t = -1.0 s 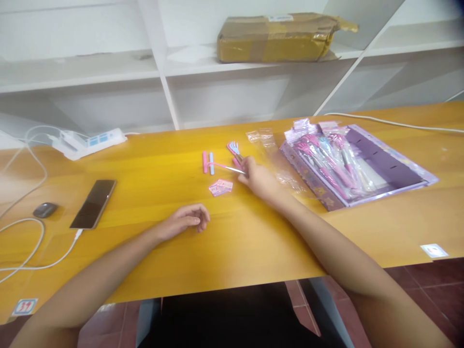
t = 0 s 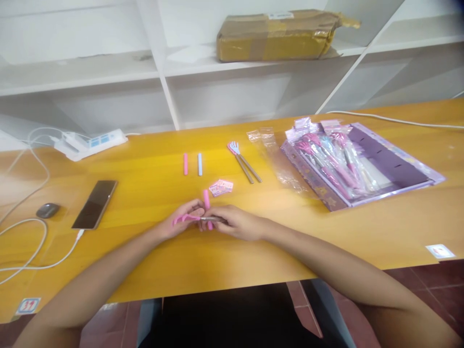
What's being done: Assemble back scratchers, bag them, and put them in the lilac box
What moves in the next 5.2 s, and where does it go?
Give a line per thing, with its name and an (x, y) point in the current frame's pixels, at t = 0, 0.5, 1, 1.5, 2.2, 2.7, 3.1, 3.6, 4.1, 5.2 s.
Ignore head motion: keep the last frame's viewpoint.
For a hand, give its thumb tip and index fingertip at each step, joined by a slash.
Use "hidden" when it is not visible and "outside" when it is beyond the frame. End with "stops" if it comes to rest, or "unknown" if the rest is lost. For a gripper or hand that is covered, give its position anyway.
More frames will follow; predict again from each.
pink-claw telescopic back scratcher: (203, 218) (221, 184) (248, 175) (244, 181) (244, 181) (234, 185) (232, 186) (230, 192) (227, 195) (220, 199)
pink handle grip: (207, 207) (196, 212) (203, 209) (205, 213) (204, 208) (194, 207) (193, 207) (191, 210) (190, 211) (186, 209)
left hand: (204, 211)/(207, 216) (201, 206)/(204, 216) (206, 210)/(214, 212) (207, 214)/(214, 217) (206, 210)/(209, 205) (203, 206)/(199, 206) (202, 206)/(198, 206) (188, 204)/(195, 206) (186, 205)/(193, 208) (177, 201)/(184, 202)
right hand: (212, 224)/(204, 228) (223, 197)/(218, 209) (243, 170)/(236, 182) (237, 179)/(232, 191) (275, 148)/(257, 166) (268, 156)/(252, 175) (261, 160)/(247, 177) (252, 172)/(249, 181) (246, 173)/(246, 185) (236, 181)/(242, 194)

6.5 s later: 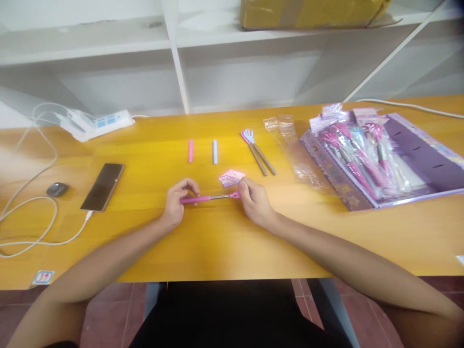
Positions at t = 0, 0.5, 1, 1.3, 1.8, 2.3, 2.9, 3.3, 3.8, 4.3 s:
pink-claw telescopic back scratcher: (224, 197) (230, 192) (231, 191) (233, 190) (227, 186) (222, 202) (239, 208) (252, 214) (253, 211) (237, 224)
pink handle grip: (196, 200) (204, 197) (206, 197) (207, 197) (202, 194) (205, 202) (139, 209) (128, 221) (138, 216) (212, 229)
left hand: (187, 194)/(195, 194) (199, 193)/(201, 193) (200, 195)/(202, 194) (201, 197)/(203, 196) (209, 193)/(212, 192) (209, 207)/(207, 207) (140, 211)/(147, 213) (134, 224)/(134, 220) (134, 221)/(140, 214) (201, 234)/(207, 226)
right hand: (237, 182)/(242, 195) (250, 170)/(245, 188) (266, 168)/(246, 188) (269, 166)/(246, 186) (250, 174)/(238, 178) (237, 202)/(237, 199) (344, 208)/(333, 208) (381, 205)/(371, 198) (377, 207)/(375, 203) (264, 222)/(257, 220)

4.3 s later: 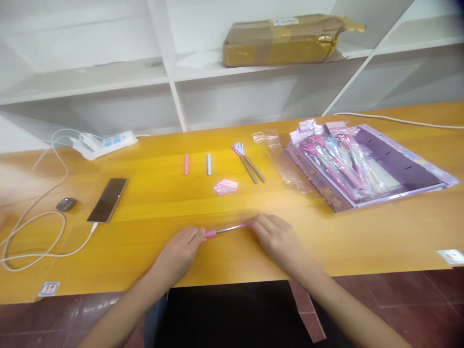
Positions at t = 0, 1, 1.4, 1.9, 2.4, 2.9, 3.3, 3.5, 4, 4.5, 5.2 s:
pink-claw telescopic back scratcher: (231, 229) (223, 233) (231, 220) (258, 219) (246, 217) (243, 218) (232, 233) (228, 231) (226, 236) (236, 226) (246, 218)
pink handle grip: (208, 235) (204, 237) (158, 231) (130, 230) (131, 228) (166, 231) (211, 235) (209, 233) (208, 237) (185, 233) (138, 224)
left hand: (198, 239)/(204, 232) (203, 240)/(202, 239) (158, 232)/(152, 235) (130, 228)/(124, 231) (115, 235)/(131, 224) (152, 242)/(169, 229) (202, 243)/(213, 234) (200, 238)/(210, 230) (207, 243)/(211, 238) (175, 237)/(183, 231) (132, 229)/(134, 222)
right hand: (254, 225)/(249, 225) (240, 233)/(241, 232) (307, 210)/(302, 208) (398, 205)/(400, 207) (371, 208)/(370, 198) (324, 211)/(316, 207) (257, 238)/(244, 230) (251, 234)/(243, 229) (246, 238)/(241, 235) (297, 221)/(290, 220) (358, 212)/(358, 208)

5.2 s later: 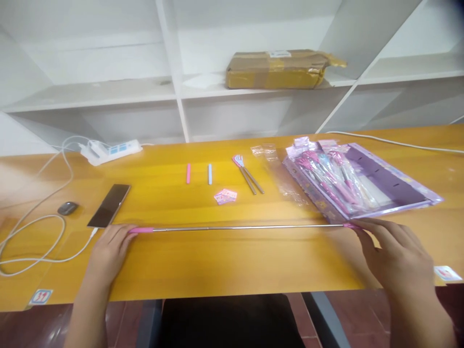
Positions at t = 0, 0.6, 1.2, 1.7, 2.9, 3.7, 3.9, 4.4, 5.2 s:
pink-claw telescopic back scratcher: (246, 227) (251, 225) (244, 209) (224, 192) (224, 195) (227, 196) (226, 193) (248, 188) (243, 193)
pink handle grip: (140, 230) (144, 231) (190, 223) (204, 199) (206, 202) (209, 222) (215, 208) (229, 205) hidden
clear plastic bag: hidden hidden hidden hidden (284, 186) (228, 213) (192, 247) (212, 235) (190, 198)
left hand: (134, 234)/(136, 227) (134, 235)/(140, 229) (179, 230)/(187, 224) (204, 198)/(207, 197) (205, 203)/(208, 203) (225, 235)/(230, 218) (217, 216)/(223, 220) (211, 210)/(216, 226) (192, 194)/(193, 209)
right hand: (353, 225)/(353, 222) (359, 223)/(361, 218) (298, 202)/(291, 198) (239, 188)/(239, 188) (283, 177)/(290, 179) (219, 228)/(215, 225) (228, 217)/(224, 219) (244, 187)/(240, 196) (242, 197)/(241, 206)

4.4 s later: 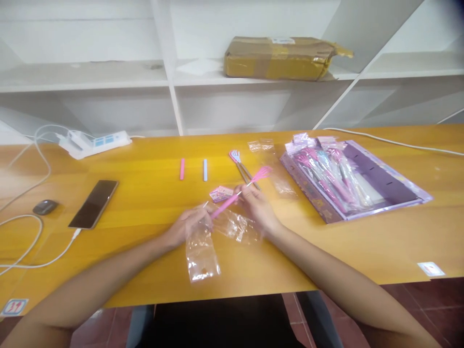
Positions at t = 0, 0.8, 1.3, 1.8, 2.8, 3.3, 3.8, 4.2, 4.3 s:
pink-claw telescopic back scratcher: (245, 187) (241, 192) (237, 194) (231, 202) (224, 215) (215, 204) (209, 208) (205, 211) (204, 211)
pink handle grip: (225, 205) hidden hidden hidden hidden (232, 209) (229, 212) (225, 216) (225, 216)
clear plastic bag: (207, 237) (184, 197) (184, 207) (171, 203) (182, 207) (169, 199) (182, 203) (191, 206) (191, 207)
left hand: (206, 210)/(211, 227) (185, 192)/(186, 208) (202, 206)/(206, 203) (195, 197)/(194, 197) (210, 215)/(212, 212) (194, 196)/(197, 197) (203, 208)/(206, 206) (205, 214)/(208, 213) (205, 212)/(207, 211)
right hand: (242, 186)/(236, 195) (239, 197)/(237, 206) (234, 202)/(229, 201) (234, 206)/(231, 208) (225, 219)/(223, 203) (229, 211)/(233, 220) (225, 214)/(226, 221) (221, 219)/(220, 224) (221, 219)/(217, 219)

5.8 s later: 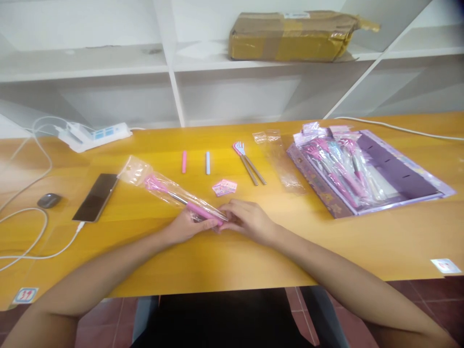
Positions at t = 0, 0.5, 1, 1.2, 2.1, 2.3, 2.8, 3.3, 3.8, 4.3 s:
pink-claw telescopic back scratcher: (177, 198) (178, 189) (183, 194) (184, 195) (181, 202) (181, 204) (185, 206) (203, 215) (222, 242) (216, 262)
pink handle grip: (204, 214) (200, 205) (205, 211) (207, 214) (208, 216) (208, 219) (211, 223) (221, 250) (220, 291) (218, 312)
clear plastic bag: (174, 195) (182, 192) (179, 189) (179, 190) (173, 197) (174, 199) (177, 200) (205, 218) (223, 256) (217, 265)
left hand: (218, 222)/(222, 223) (210, 209)/(213, 215) (217, 220)/(219, 225) (218, 223)/(221, 228) (220, 227)/(223, 229) (219, 230)/(223, 231) (221, 235)/(223, 237) (229, 265)/(232, 274) (215, 324)/(202, 326) (213, 214)/(213, 204)
right hand: (220, 228)/(218, 214) (235, 207)/(224, 200) (227, 224)/(224, 222) (225, 221)/(224, 219) (224, 217)/(224, 213) (221, 220)/(225, 214) (221, 224)/(226, 229) (225, 229)/(220, 225) (218, 226)/(221, 236) (219, 262)/(224, 271)

